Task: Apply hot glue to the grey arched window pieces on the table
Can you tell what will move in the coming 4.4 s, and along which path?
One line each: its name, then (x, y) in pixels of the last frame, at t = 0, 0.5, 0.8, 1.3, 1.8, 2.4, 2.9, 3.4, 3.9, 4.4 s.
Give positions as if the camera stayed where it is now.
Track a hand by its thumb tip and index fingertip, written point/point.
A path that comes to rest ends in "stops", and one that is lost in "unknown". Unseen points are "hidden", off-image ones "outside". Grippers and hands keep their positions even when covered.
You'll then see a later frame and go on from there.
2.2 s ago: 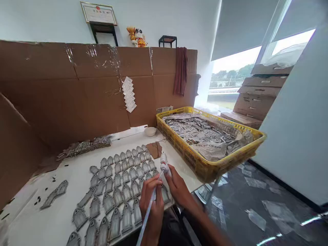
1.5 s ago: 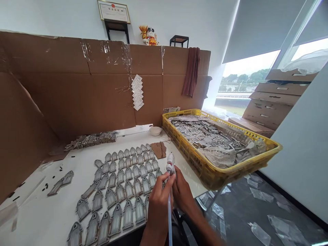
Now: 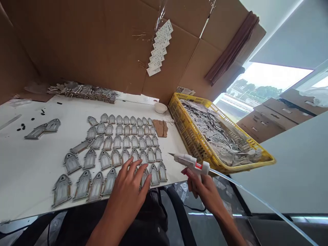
white hot glue gun: (191, 163) (173, 159) (172, 159) (173, 160) (171, 158) (163, 155) (167, 151) (161, 155) (161, 152) (153, 145)
long translucent glue stick: (266, 204) (232, 163) (227, 159) (229, 158) (230, 147) (227, 132) (231, 155) (225, 157) (224, 144) (208, 84)
left hand: (147, 175)/(148, 166) (151, 167)/(148, 157) (151, 166)/(150, 156) (151, 165)/(151, 157) (150, 165)/(151, 157) (151, 163)/(150, 157) (143, 169)/(145, 161) stops
right hand: (187, 168)/(182, 176) (170, 163)/(171, 177) (171, 163)/(173, 177) (171, 165)/(174, 179) (169, 163)/(179, 174) (165, 160)/(178, 166) (163, 157)/(170, 169) (159, 160)/(165, 169) (160, 158)/(167, 166) (154, 152)/(165, 157)

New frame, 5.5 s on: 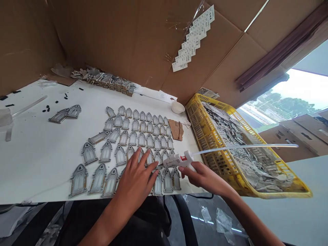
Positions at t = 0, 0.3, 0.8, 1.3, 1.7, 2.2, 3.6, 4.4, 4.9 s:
white hot glue gun: (179, 161) (177, 161) (172, 161) (175, 153) (167, 153) (165, 150) (169, 158) (164, 157) (163, 149)
long translucent glue stick: (246, 146) (252, 143) (254, 132) (256, 160) (251, 158) (251, 141) (228, 138) (243, 126) (245, 150)
left hand: (155, 170)/(157, 163) (155, 170)/(157, 163) (156, 170)/(157, 162) (150, 169)/(151, 158) (148, 169)/(151, 159) (148, 169)/(150, 159) (147, 167)/(149, 158) (148, 167)/(149, 157) (142, 168)/(142, 157)
right hand: (177, 166)/(184, 179) (177, 166)/(185, 177) (175, 167)/(188, 173) (172, 159)/(181, 171) (166, 159)/(174, 170) (166, 157)/(171, 164) (168, 163)/(178, 175) (169, 165)/(177, 168) (162, 157)/(169, 165)

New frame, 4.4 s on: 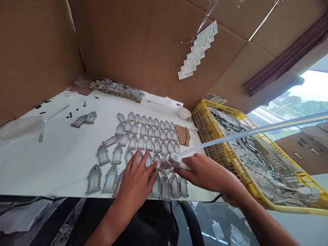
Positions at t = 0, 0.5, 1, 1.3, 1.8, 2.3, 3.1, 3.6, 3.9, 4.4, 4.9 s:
white hot glue gun: (171, 161) (171, 153) (166, 154) (165, 154) (162, 150) (171, 153) (167, 161) (167, 160) (164, 162) (168, 151) (169, 146)
long translucent glue stick: (251, 132) (254, 156) (246, 151) (246, 154) (241, 120) (245, 130) (232, 142) (240, 133) (239, 135) (237, 143) (222, 141)
left hand: (156, 170)/(157, 161) (150, 171)/(150, 160) (148, 171)/(149, 162) (148, 171)/(149, 161) (148, 171)/(149, 162) (147, 169)/(149, 163) (147, 170)/(149, 162) (147, 170)/(149, 162) (147, 170)/(149, 162) (146, 172)/(146, 160) (138, 173)/(139, 161)
right hand: (176, 169)/(184, 172) (169, 160)/(176, 169) (164, 161)/(174, 170) (164, 160)/(174, 170) (162, 158)/(172, 164) (170, 160)/(178, 169) (168, 166)/(174, 177) (167, 167)/(176, 174) (168, 168)/(179, 175) (166, 157)/(178, 167) (165, 152)/(173, 163)

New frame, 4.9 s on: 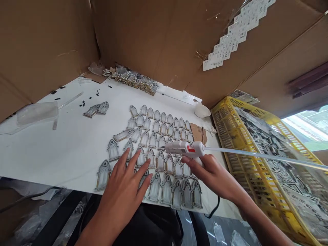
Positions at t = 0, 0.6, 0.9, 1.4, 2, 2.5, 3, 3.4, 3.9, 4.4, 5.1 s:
white hot glue gun: (186, 149) (183, 158) (181, 158) (174, 156) (173, 156) (168, 152) (180, 162) (176, 163) (177, 165) (173, 165) (167, 154)
long translucent glue stick: (266, 156) (236, 164) (232, 163) (230, 159) (232, 159) (230, 143) (239, 157) (238, 157) (238, 160) (236, 157) (228, 153)
left hand: (148, 174)/(150, 160) (148, 177)/(152, 162) (147, 175)/(152, 160) (148, 174)/(152, 160) (148, 174)/(152, 160) (148, 174)/(151, 160) (147, 173)/(152, 160) (147, 174)/(151, 160) (148, 174)/(151, 161) (147, 174)/(151, 160) (137, 174)/(142, 160)
right hand: (182, 157)/(189, 169) (180, 164)/(183, 177) (177, 164)/(190, 182) (171, 161)/(184, 178) (171, 162)/(185, 176) (169, 158)/(188, 170) (178, 169)/(180, 177) (174, 169)/(183, 184) (174, 171)/(177, 179) (173, 170)/(186, 182) (164, 161)/(176, 175)

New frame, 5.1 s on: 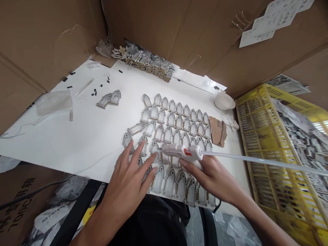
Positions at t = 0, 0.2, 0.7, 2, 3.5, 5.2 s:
white hot glue gun: (183, 152) (179, 150) (178, 150) (180, 156) (248, 155) (249, 165)
long translucent glue stick: (265, 162) (262, 163) (260, 162) (257, 144) (316, 206) outside
left hand: (152, 169)/(156, 154) (152, 168)/(156, 155) (152, 169)/(157, 155) (150, 168)/(156, 155) outside (167, 173)/(166, 166)
right hand: (181, 160)/(192, 173) (177, 158)/(186, 169) (176, 157)/(190, 170) (179, 165)/(193, 177) (231, 157)/(223, 159) (242, 168)/(221, 161)

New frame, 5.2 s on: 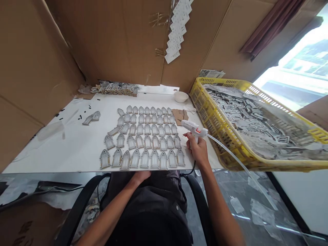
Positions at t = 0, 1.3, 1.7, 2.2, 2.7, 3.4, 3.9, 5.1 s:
white hot glue gun: (195, 129) (195, 131) (199, 128) (173, 139) (163, 146) (162, 149) (147, 140) (140, 137)
long translucent glue stick: (246, 169) (245, 170) (244, 158) (205, 144) (193, 150) (194, 152) (177, 138) (155, 129)
left hand: (158, 169)/(157, 164) (151, 181)/(150, 174) (141, 180)/(144, 176) (115, 193)/(122, 181) (98, 163)/(100, 151) (101, 163)/(103, 154) (105, 155)/(110, 146) (122, 158)/(122, 143)
right hand: (187, 132)/(183, 137) (187, 133)/(184, 138) (188, 132)/(186, 137) (161, 150)/(158, 151) (152, 156)/(157, 168) (153, 156)/(155, 164) (142, 146)/(156, 155) (135, 140)/(145, 148)

